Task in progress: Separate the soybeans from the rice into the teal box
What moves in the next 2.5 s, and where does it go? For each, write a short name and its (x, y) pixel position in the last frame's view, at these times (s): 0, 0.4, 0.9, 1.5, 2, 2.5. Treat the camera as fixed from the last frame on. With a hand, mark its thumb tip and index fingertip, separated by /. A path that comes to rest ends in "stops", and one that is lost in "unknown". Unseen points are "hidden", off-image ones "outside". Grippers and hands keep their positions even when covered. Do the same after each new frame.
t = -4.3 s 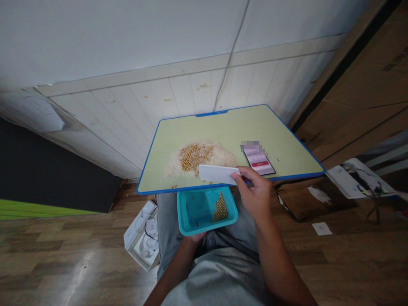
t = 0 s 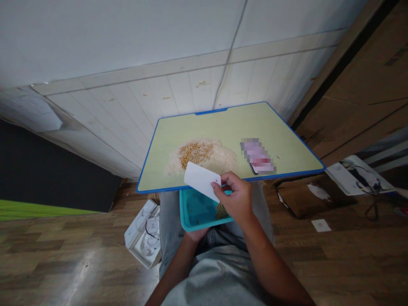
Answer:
white card: (203, 180) (222, 174) (218, 173) (227, 168) (222, 168) (220, 168)
right hand: (213, 183)/(217, 187) (231, 178)/(239, 185) (229, 178)/(236, 185) (235, 173)/(241, 180) (230, 174)/(235, 180) (229, 173)/(233, 180)

